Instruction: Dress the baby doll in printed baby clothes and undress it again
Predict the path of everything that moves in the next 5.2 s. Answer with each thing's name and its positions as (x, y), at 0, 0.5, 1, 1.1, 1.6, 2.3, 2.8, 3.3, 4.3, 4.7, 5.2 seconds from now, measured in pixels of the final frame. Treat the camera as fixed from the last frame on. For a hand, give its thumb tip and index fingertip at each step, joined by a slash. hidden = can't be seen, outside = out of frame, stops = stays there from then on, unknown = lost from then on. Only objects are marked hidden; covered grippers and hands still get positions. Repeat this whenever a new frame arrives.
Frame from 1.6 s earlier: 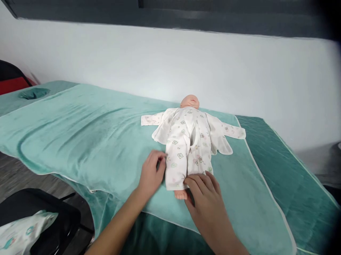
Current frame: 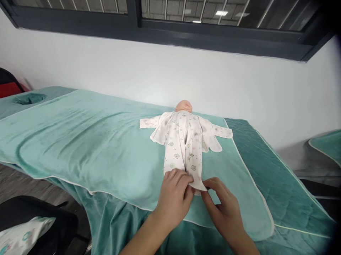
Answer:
white printed baby shirt: (184, 125) (184, 125) (184, 125) (184, 125) (185, 122) (185, 123) (184, 124) (184, 126) (185, 125) (184, 131) (184, 132)
left hand: (188, 187)/(194, 185) (161, 157)/(165, 151) (174, 147)/(179, 143) (176, 148)/(181, 143) (178, 145)/(178, 139) (169, 146)/(168, 148) (158, 137)/(158, 135) (155, 135)/(152, 138) (187, 133)/(189, 136) (180, 108)/(181, 110) (185, 108)/(184, 109)
right hand: (204, 191)/(200, 189) (209, 180)/(207, 180) (196, 154)/(190, 145) (196, 154)/(191, 145) (191, 151)/(188, 144) (190, 152)/(187, 143) (210, 149)/(207, 148) (213, 144)/(216, 148) (199, 118)/(199, 123) (190, 112)/(191, 115) (188, 107)/(187, 110)

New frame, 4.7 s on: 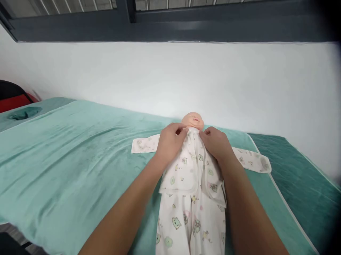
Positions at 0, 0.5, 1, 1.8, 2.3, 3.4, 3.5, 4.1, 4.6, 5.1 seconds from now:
left hand: (186, 131)/(188, 133) (194, 127)/(193, 130) (193, 129)/(194, 131) (188, 133)/(193, 129) (188, 137)/(194, 133) (194, 143)/(196, 145) (195, 143)/(195, 145) (199, 140)/(198, 143) (196, 142)/(195, 143) (198, 143)/(196, 143)
right hand: (201, 132)/(203, 137) (199, 127)/(198, 131) (200, 129)/(196, 130) (197, 135)/(197, 131) (201, 141)/(193, 137) (199, 145)/(202, 151) (198, 146)/(202, 152) (202, 142)/(201, 143) (199, 144)/(198, 142) (196, 150)/(194, 146)

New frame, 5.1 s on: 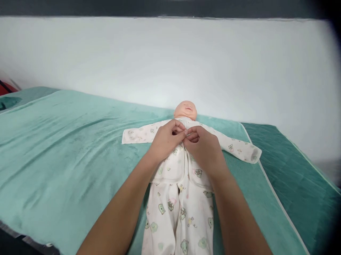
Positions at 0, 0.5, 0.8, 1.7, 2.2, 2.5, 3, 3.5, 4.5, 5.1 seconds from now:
left hand: (188, 132)/(186, 131) (186, 132)/(184, 128) (185, 134)/(184, 131) (185, 150)/(183, 151) (190, 148)/(185, 150) (191, 149)/(185, 151) (189, 150)/(187, 151) (189, 154)/(186, 153) (180, 154)/(186, 147) (185, 156)/(184, 152)
right hand: (187, 139)/(185, 136) (185, 140)/(185, 130) (185, 142)/(186, 131) (194, 153)/(195, 160) (191, 149)/(191, 155) (191, 148)/(192, 153) (193, 146)/(192, 147) (191, 147)/(190, 148) (188, 148)/(187, 149) (188, 149)/(186, 149)

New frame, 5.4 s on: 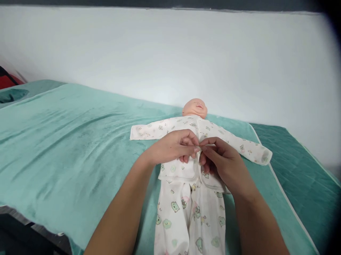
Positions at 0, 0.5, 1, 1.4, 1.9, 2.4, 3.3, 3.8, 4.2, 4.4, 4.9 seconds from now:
white printed baby pants: (191, 217) (191, 217) (191, 217) (191, 217) (191, 217) (191, 217) (192, 219) (189, 241) (189, 237) (189, 238) (188, 218)
left hand: (200, 150)/(198, 148) (194, 130)/(204, 121) (193, 126)/(201, 118) (176, 130)/(181, 122) (134, 139)/(137, 125) (140, 162)/(146, 143) outside outside (144, 246)/(147, 240) (148, 199)/(151, 191) (166, 151)/(168, 148)
right hand: (202, 145)/(200, 146) (212, 139)/(209, 132) (198, 128)/(193, 119) (214, 132)/(210, 125) (245, 165)/(255, 157) (239, 212)/(240, 191) outside outside outside outside (226, 164)/(222, 159)

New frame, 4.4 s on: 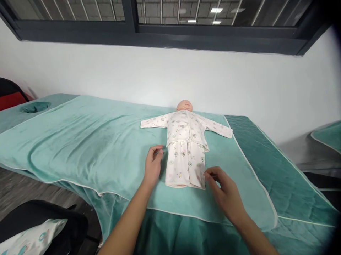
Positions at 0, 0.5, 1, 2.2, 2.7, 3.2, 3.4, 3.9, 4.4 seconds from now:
left hand: (162, 150)/(163, 148) (169, 128)/(169, 129) (174, 125)/(172, 124) (157, 122)/(164, 120) (156, 121)/(163, 119) (159, 124)/(163, 122) (159, 124)/(163, 123) (165, 128)/(163, 125) (164, 130)/(157, 124)
right hand: (207, 174)/(206, 175) (204, 134)/(202, 133) (199, 132)/(197, 127) (217, 130)/(210, 127) (218, 131)/(212, 128) (217, 131)/(211, 128) (218, 132)/(211, 129) (215, 132)/(213, 128) (211, 136)/(211, 131)

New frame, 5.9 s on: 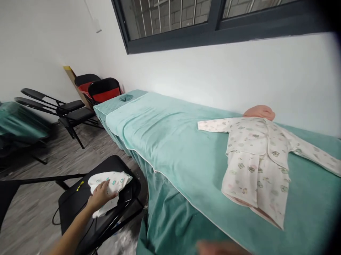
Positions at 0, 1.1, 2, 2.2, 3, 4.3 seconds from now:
white baby garment with teal prints: (108, 187) (189, 214) (340, 209) outside stops
left hand: (115, 191)/(108, 181) (189, 213)/(179, 191) unknown

